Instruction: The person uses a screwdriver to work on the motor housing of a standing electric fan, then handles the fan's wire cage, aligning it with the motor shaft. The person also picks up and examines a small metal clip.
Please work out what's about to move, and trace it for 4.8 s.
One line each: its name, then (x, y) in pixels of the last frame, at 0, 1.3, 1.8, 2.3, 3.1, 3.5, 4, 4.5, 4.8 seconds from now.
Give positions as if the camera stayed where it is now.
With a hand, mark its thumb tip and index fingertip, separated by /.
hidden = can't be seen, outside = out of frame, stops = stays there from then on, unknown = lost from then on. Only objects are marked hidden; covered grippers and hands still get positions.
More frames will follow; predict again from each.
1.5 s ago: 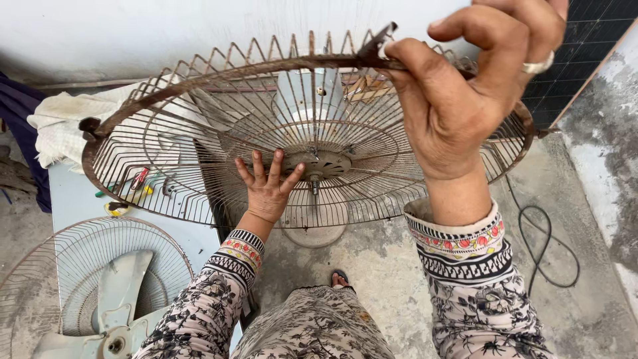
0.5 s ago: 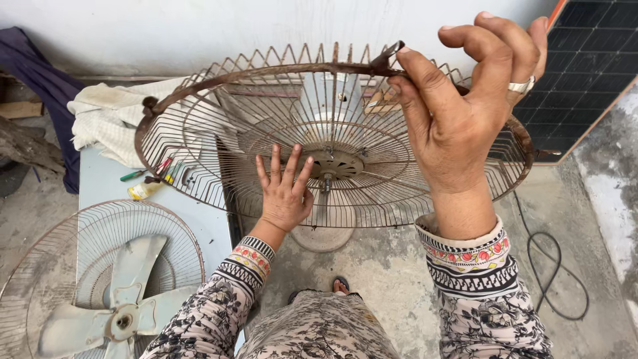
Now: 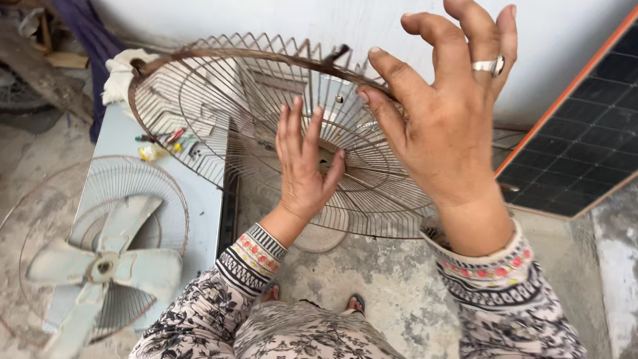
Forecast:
rusty rear wire fan cage: (311, 150) (369, 143) (322, 182) (311, 197) (311, 197) (311, 203) (312, 205) (309, 204) (310, 198)
left hand: (339, 154)/(317, 111) (340, 154)/(295, 128) (343, 181)/(290, 142) (325, 178)/(288, 153) (326, 179)/(291, 153) (322, 182)/(294, 152) (328, 185)/(290, 160) (334, 195)/(299, 156) (338, 191)/(303, 155)
right hand: (370, 100)/(380, 74) (443, 126)/(422, 108) (423, 107)/(399, 65) (352, 139)/(303, 121) (360, 149)/(300, 126) (355, 150)/(297, 126) (357, 149)/(298, 126) (356, 152)/(307, 143) (354, 148)/(315, 149)

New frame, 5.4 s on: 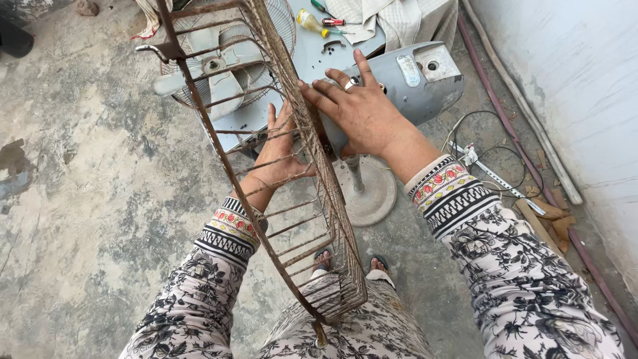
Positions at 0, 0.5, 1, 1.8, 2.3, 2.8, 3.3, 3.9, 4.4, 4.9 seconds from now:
rusty rear wire fan cage: (279, 152) (276, 153) (276, 152) (277, 142) (279, 150) (294, 137) (311, 130) (320, 119) stops
left hand: (324, 171)/(298, 95) (324, 176)/(296, 105) (322, 177)/(297, 106) (313, 146)/(295, 96) (312, 151)/(297, 101) (313, 163)/(295, 95) (317, 162)/(297, 88) (280, 125)/(269, 73) (61, 112)/(9, 52) (70, 92)/(36, 45)
right hand: (349, 155)/(304, 86) (343, 154)/(301, 90) (345, 155)/(302, 92) (352, 153)/(323, 82) (353, 158)/(322, 86) (356, 152)/(323, 83) (356, 150)/(328, 87) (365, 69)/outside (107, 160)/outside (90, 141)/(15, 67)

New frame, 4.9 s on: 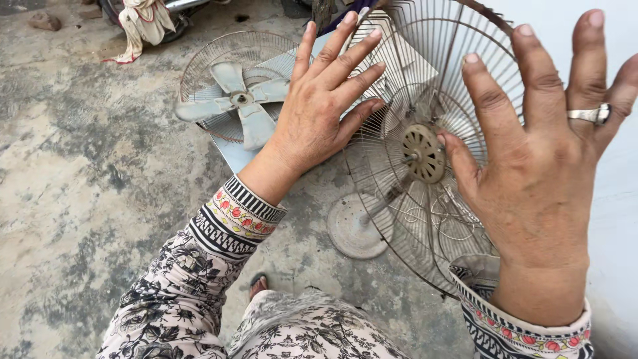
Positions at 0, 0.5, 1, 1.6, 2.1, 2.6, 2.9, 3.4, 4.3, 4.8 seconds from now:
left hand: (379, 106)/(382, 69) (293, 75)/(298, 40) (289, 41)/(295, 14) (259, 10)/outside outside (278, 3)/outside outside (281, 12)/(289, 4) (323, 70)/(328, 66) (328, 84)/(335, 80)
right hand: (449, 142)/(474, 83) (343, 96)/(349, 45) (313, 49)/(315, 6) (274, 22)/outside (282, 25)/outside (291, 31)/(297, 2) (295, 30)/(302, 3) (292, 44)/(300, 21) (344, 107)/(352, 101) (350, 118)/(354, 114)

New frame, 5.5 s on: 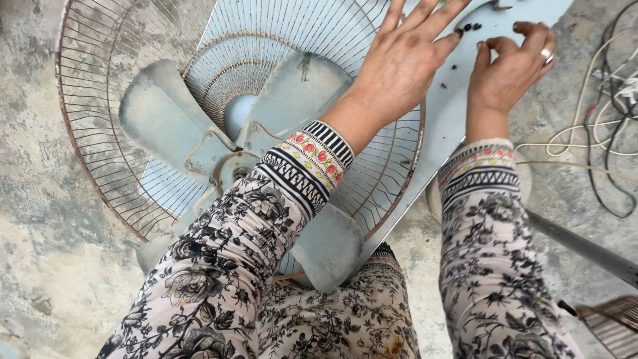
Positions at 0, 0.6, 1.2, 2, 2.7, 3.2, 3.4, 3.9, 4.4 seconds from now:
small dark metal fastener: (484, 43) (474, 139) outside hidden hidden hidden hidden hidden hidden
left hand: (426, 58)/(452, 38) (445, 153)/(455, 128) outside unknown
right hand: (479, 58)/(485, 54) (464, 146)/(480, 148) outside unknown

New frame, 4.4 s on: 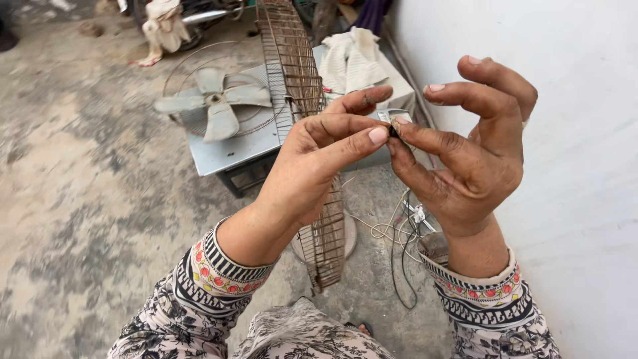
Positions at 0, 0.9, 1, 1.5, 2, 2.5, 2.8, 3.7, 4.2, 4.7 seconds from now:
rusty rear wire fan cage: (304, 140) (304, 140) (304, 140) (304, 140) (304, 140) (304, 140) (284, 124) (284, 128) stops
small dark metal fastener: (392, 131) (351, 100) (347, 100) (336, 103) (318, 116) (318, 105) (317, 109) (315, 118) (315, 122) (314, 123)
left hand: (375, 138)/(391, 131) (347, 96)/(335, 52) (342, 97)/(328, 52) (357, 100)/(331, 55) (367, 100)/(341, 54) (342, 32)/outside (320, 34)/outside (310, 59)/(299, 1) (311, 61)/(298, 6) (313, 67)/(301, 7)
right hand: (381, 143)/(399, 129) (354, 105)/(357, 96) (351, 106)/(351, 97) (339, 104)/(338, 99) (325, 116)/(323, 112) (324, 107)/(320, 101) (321, 111)/(317, 105) (320, 118)/(317, 111) (320, 123)/(316, 117) (321, 123)/(313, 119)

